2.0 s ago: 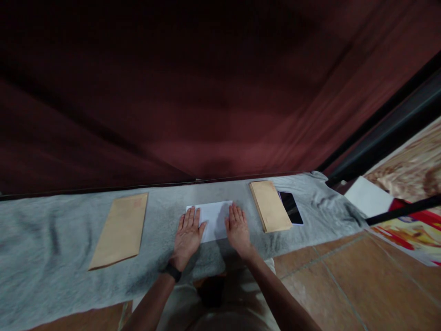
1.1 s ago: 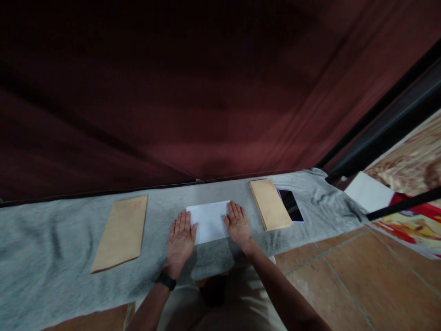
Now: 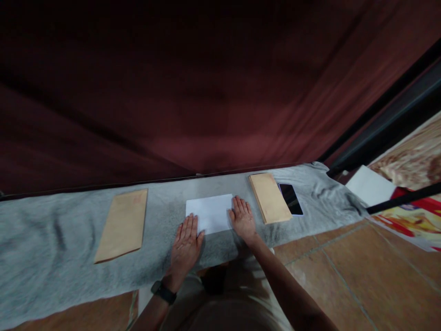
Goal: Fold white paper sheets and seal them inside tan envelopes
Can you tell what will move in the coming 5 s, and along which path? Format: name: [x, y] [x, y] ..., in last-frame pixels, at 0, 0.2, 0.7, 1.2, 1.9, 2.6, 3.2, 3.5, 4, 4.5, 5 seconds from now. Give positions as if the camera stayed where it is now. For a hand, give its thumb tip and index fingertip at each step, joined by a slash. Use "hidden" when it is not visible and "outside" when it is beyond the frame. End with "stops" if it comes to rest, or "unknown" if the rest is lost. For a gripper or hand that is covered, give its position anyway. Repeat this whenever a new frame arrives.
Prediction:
left hand: [202, 234]/[197, 218] [202, 234]/[198, 217] [202, 234]/[199, 218] [217, 218]/[214, 204] [206, 215]/[206, 201] [202, 215]/[198, 202] [211, 236]/[211, 218] [207, 239]/[204, 222] [199, 236]/[196, 219] [209, 223]/[207, 209] [199, 219]/[196, 206]
right hand: [231, 211]/[234, 199] [233, 216]/[234, 202] [219, 238]/[219, 222] [222, 236]/[222, 220] [211, 213]/[210, 203] [222, 210]/[224, 198] [215, 230]/[214, 217] [223, 232]/[224, 216] [230, 226]/[231, 212] [216, 220]/[216, 207] [226, 210]/[229, 200]

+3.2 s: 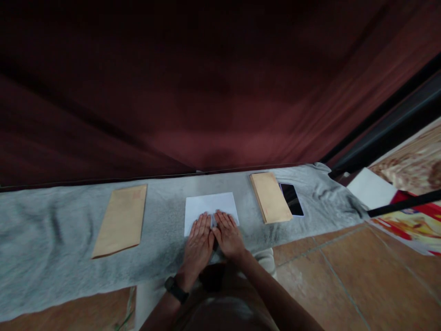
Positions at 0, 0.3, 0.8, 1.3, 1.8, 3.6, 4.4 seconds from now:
folded white paper sheet: [210, 211] [210, 211] [210, 211] [210, 211] [210, 211] [205, 195] [206, 215]
left hand: [210, 234]/[211, 216] [206, 237]/[203, 219] [199, 234]/[196, 216] [209, 221]/[207, 207] [199, 216]/[195, 203] [202, 210]/[211, 202] [206, 240]/[211, 241]
right hand: [214, 228]/[213, 214] [222, 230]/[224, 215] [230, 224]/[231, 210] [216, 217]/[217, 204] [226, 208]/[229, 198] [236, 199]/[227, 199] [222, 228]/[216, 218]

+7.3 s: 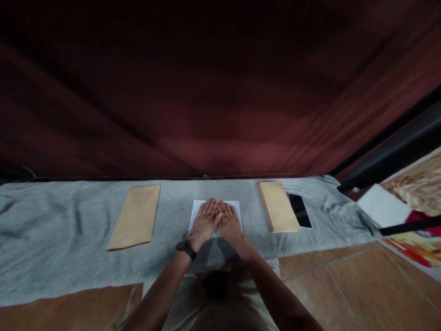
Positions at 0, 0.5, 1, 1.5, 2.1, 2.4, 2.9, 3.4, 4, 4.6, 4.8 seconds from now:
left hand: [220, 215]/[217, 204] [214, 216]/[208, 202] [209, 217]/[199, 205] [209, 225]/[201, 210] [220, 245]/[218, 227] [220, 246]/[219, 228] [219, 253]/[214, 230] [218, 253]/[210, 230] [216, 253]/[211, 230] [217, 251]/[212, 229] [222, 240]/[217, 220]
right hand: [220, 217]/[217, 206] [223, 214]/[227, 203] [231, 215]/[236, 204] [233, 216]/[237, 205] [221, 234]/[221, 220] [224, 240]/[222, 225] [233, 240]/[234, 223] [240, 237]/[243, 222] [242, 227]/[243, 224] [241, 231]/[242, 236] [239, 235]/[241, 239]

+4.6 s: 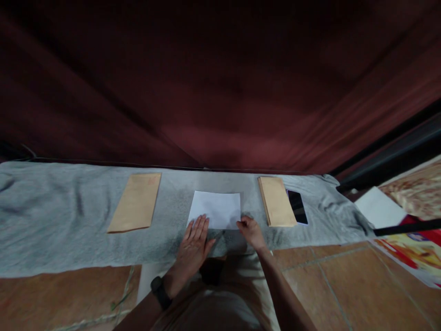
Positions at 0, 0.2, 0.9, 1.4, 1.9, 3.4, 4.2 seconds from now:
folded white paper sheet: [215, 210] [214, 211] [221, 208] [219, 214] [222, 228] [216, 219] [216, 220]
left hand: [214, 240]/[211, 219] [219, 230]/[216, 211] [220, 236]/[221, 217] [213, 240]/[226, 228] [204, 249]/[215, 242] [202, 224]/[199, 232] [202, 224]/[198, 231]
right hand: [238, 223]/[239, 228] [236, 226]/[238, 231] [237, 223]/[238, 231] [238, 236]/[236, 240] [248, 241]/[239, 231] [235, 220]/[237, 222] [218, 224]/[216, 212]

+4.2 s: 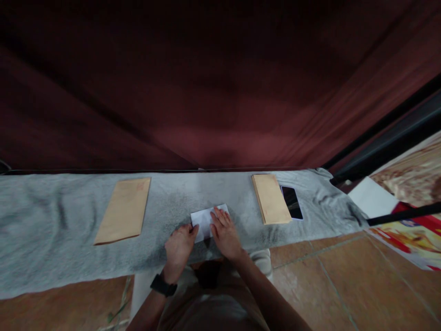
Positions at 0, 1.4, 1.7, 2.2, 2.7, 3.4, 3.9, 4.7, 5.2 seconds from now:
left hand: [196, 227]/[192, 235] [202, 233]/[197, 217] [199, 234]/[198, 217] [199, 233]/[195, 217] [222, 241]/[217, 223] [204, 243]/[200, 225] [205, 244]/[204, 226] [206, 229]/[198, 213] [215, 237]/[211, 220]
right hand: [213, 226]/[210, 214] [223, 221]/[223, 207] [202, 228]/[201, 215] [220, 221]/[221, 207] [222, 221]/[224, 207] [229, 220]/[229, 207] [215, 239]/[214, 224] [222, 237]/[223, 221] [228, 221]/[228, 210]

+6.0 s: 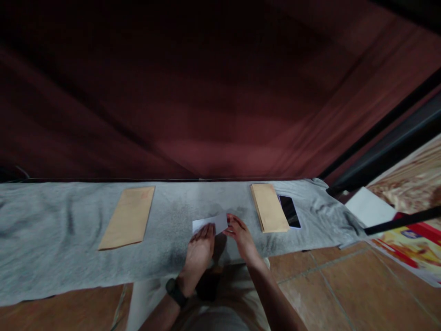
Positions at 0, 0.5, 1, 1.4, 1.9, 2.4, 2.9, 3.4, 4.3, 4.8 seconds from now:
left hand: [210, 237]/[214, 227] [202, 227]/[201, 225] [219, 247]/[223, 256] [217, 235]/[213, 220] [205, 238]/[207, 221] [202, 237]/[198, 221] [209, 234]/[209, 218] [207, 235]/[206, 220] [193, 237]/[190, 224] [194, 231]/[193, 230]
right hand: [232, 219]/[228, 217] [224, 228]/[222, 224] [226, 222]/[221, 218] [226, 219]/[223, 212] [210, 237]/[212, 222] [219, 235]/[222, 220] [221, 235]/[223, 220] [219, 231]/[220, 218] [225, 232]/[226, 218] [225, 232]/[226, 218]

